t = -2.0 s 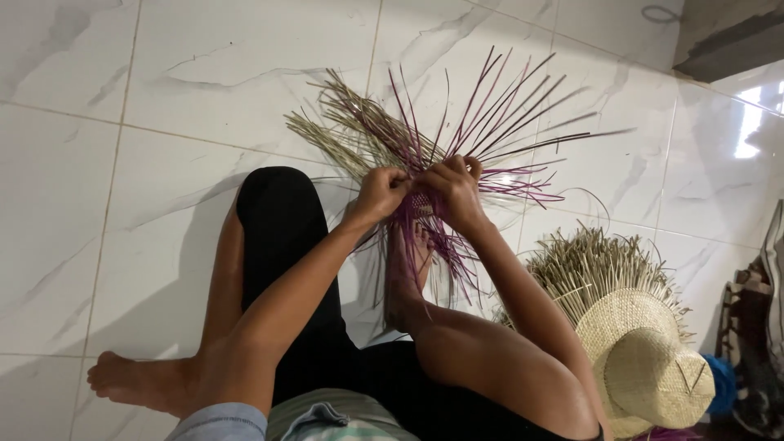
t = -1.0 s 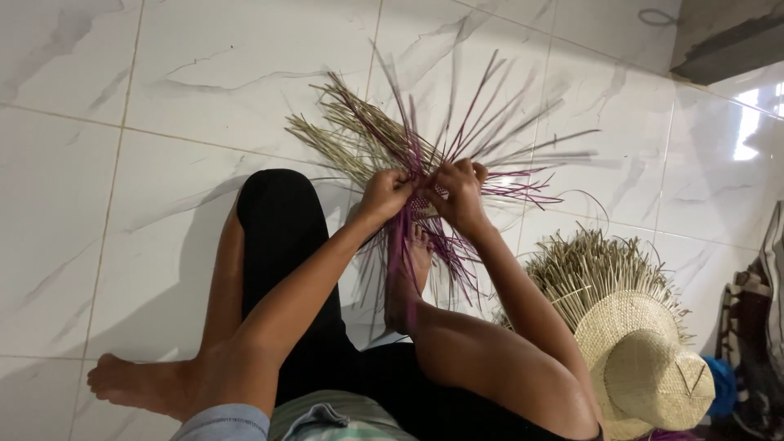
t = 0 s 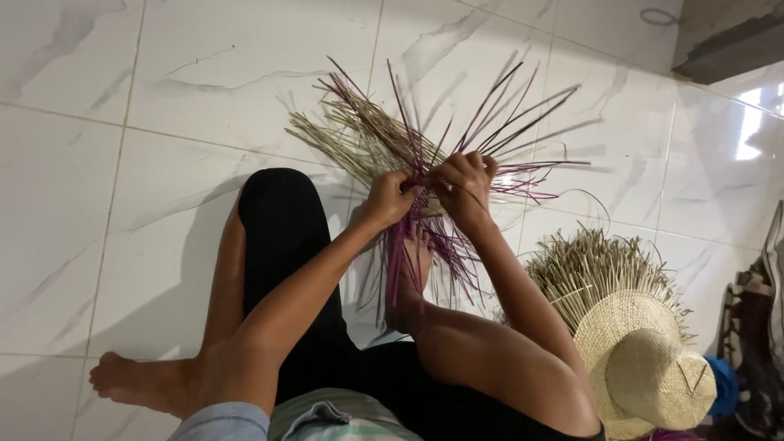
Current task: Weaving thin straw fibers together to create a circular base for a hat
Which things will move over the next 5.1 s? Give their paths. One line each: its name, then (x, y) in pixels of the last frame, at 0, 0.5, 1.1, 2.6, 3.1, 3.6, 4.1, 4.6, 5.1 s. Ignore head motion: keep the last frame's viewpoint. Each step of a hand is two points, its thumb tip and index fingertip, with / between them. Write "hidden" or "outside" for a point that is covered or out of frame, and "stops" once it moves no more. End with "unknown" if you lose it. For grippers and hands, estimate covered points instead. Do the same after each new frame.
left hand: (420, 187)/(413, 192) (420, 185)/(418, 189) (421, 183)/(412, 179) (396, 183)/(399, 182) (400, 186)/(399, 183) (409, 185)/(406, 183) (405, 187)/(404, 182) (408, 187)/(410, 184) (413, 186)/(410, 183)
right hand: (425, 181)/(432, 180) (421, 212)/(428, 214) (422, 184)/(419, 179) (430, 194)/(423, 177) (405, 183)/(425, 181) (410, 181)/(415, 183) (407, 185)/(425, 180) (417, 182)/(417, 185) (418, 187)/(425, 193)

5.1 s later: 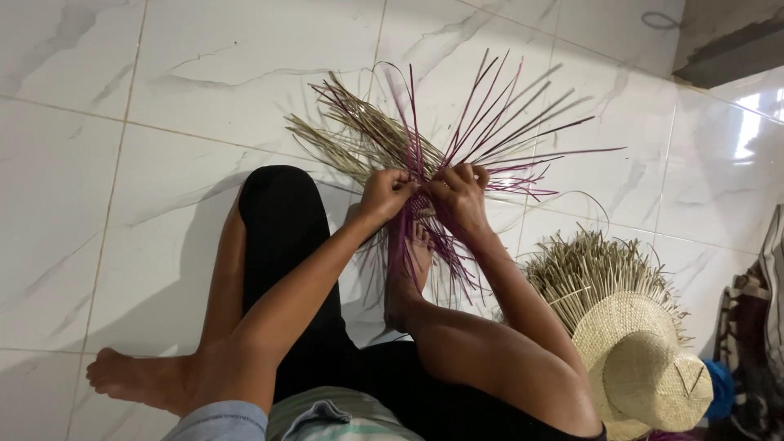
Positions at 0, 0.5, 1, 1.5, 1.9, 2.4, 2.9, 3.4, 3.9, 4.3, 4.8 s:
purple and natural woven straw hat base: (421, 200) (423, 201) (426, 198) (426, 197) (427, 197) (426, 192) (426, 192) (425, 191) (425, 190) (428, 191) (443, 191)
right hand: (421, 187)/(428, 193) (421, 193)/(425, 197) (420, 182)/(430, 179) (432, 181)/(431, 184) (424, 193)/(434, 189) (425, 180)/(426, 175) (425, 182)/(424, 177) (419, 181)/(422, 175) (417, 182)/(425, 179) (422, 182)/(427, 178) (412, 184)/(414, 181)

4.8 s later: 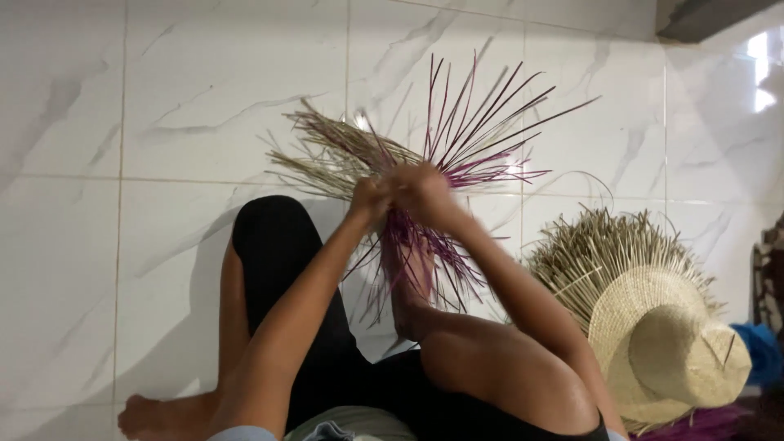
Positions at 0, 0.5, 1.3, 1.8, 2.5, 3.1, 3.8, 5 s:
purple and natural woven straw hat base: (419, 194) (426, 193) (403, 194) stops
left hand: (405, 186)/(398, 198) (389, 201)/(385, 193) (382, 185)/(380, 180) (384, 185)/(385, 185) (387, 187)/(389, 184) (390, 189)/(391, 183) stops
right hand: (386, 191)/(387, 188) (355, 231)/(346, 225) (383, 187)/(399, 177) (391, 187)/(392, 184) (386, 186)/(398, 178) (390, 186)/(400, 179) (395, 199)/(401, 195) (403, 174)/(400, 168)

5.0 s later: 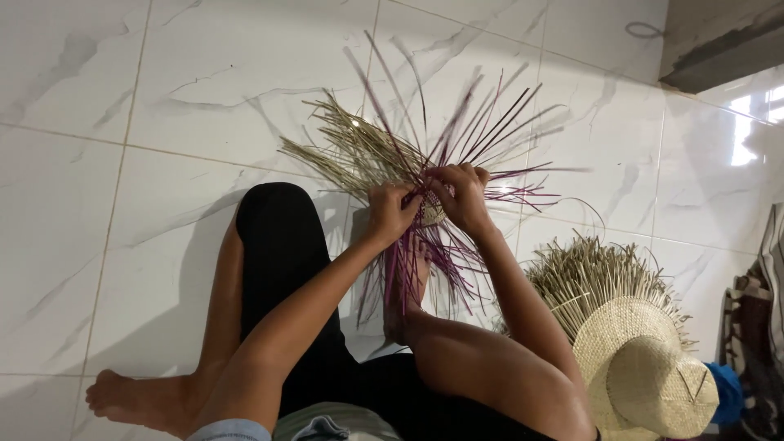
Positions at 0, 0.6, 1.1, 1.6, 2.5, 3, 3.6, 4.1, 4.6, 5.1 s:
right hand: (428, 183)/(426, 177) (422, 194)/(434, 189) (423, 222)/(427, 226) (431, 181)/(430, 174) (431, 197)/(434, 190) (428, 197)/(433, 189) (428, 201)/(429, 195) (423, 194)/(426, 187) (421, 195)/(432, 183) (428, 191)/(428, 186)

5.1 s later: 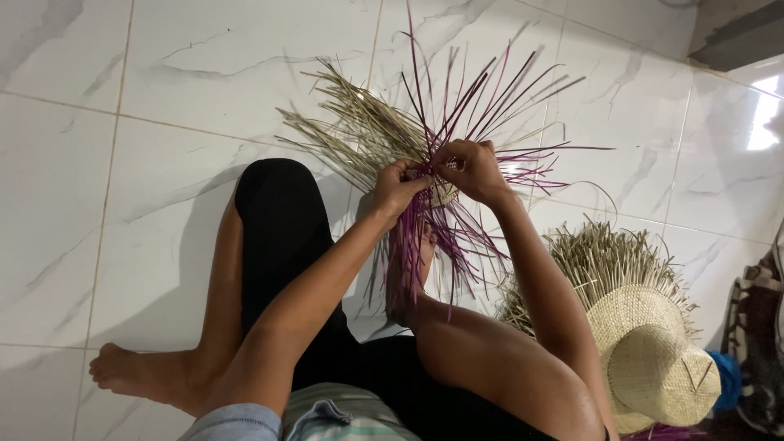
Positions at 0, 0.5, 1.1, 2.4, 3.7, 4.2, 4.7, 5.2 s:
single pale straw strand: hidden hidden hidden (395, 187) (336, 217) (337, 208) (314, 194) (319, 202)
left hand: (434, 180)/(427, 170) (433, 178)/(422, 172) (432, 176)/(419, 169) (419, 173)/(405, 179) (412, 181)/(412, 173) (404, 178)/(391, 172) (400, 170)/(397, 163) (409, 170)/(411, 168)
right hand: (436, 171)/(436, 166) (428, 170)/(433, 166) (431, 177)/(431, 173) (349, 225)/(348, 222) (430, 186)/(428, 196) (422, 186)/(420, 194) (425, 184)/(424, 192) (436, 192)/(440, 179)

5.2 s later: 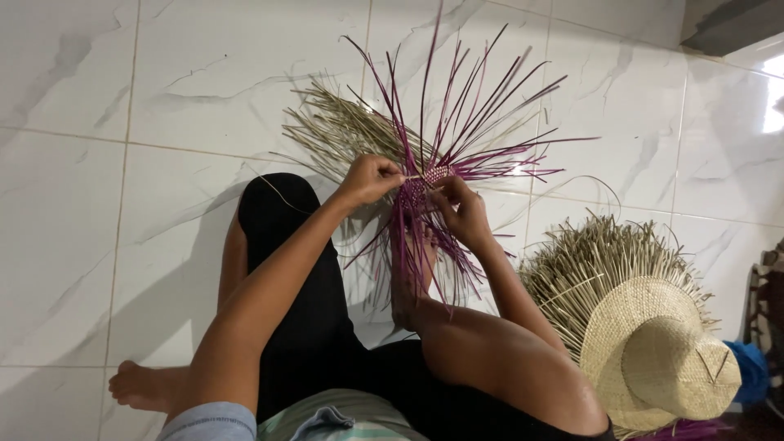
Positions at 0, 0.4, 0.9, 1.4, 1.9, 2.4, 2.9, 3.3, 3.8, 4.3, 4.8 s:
right hand: (429, 198)/(432, 184) (413, 162)/(427, 164) (400, 179)/(410, 169) (407, 189)/(409, 185) (400, 174)/(414, 173) (406, 185)/(411, 180) (410, 191)/(413, 182) (407, 180)/(417, 173) (410, 178)/(418, 171) (407, 178)/(420, 174) (416, 190)/(417, 187)

